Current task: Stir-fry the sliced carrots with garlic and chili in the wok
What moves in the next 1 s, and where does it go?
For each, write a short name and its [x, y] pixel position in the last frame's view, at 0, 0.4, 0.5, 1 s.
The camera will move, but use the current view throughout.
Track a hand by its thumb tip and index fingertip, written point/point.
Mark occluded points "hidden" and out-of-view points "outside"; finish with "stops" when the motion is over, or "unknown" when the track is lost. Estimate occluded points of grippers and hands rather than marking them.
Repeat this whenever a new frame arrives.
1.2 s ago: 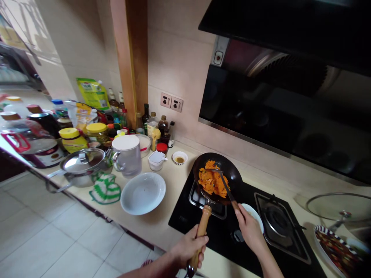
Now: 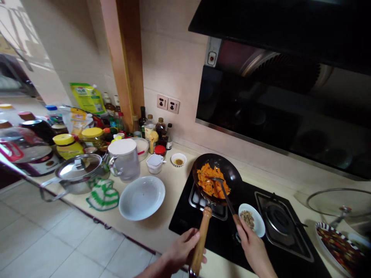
metal spatula with wooden handle: [229, 203] [236, 208] [231, 201] [221, 197]
left hand: [198, 228]/[199, 236] [152, 223]/[153, 225] [140, 223]/[141, 221] [134, 214]/[130, 210]
right hand: [242, 228]/[239, 221] [249, 240]/[246, 232] [240, 224]/[239, 219] [224, 217]/[228, 215]

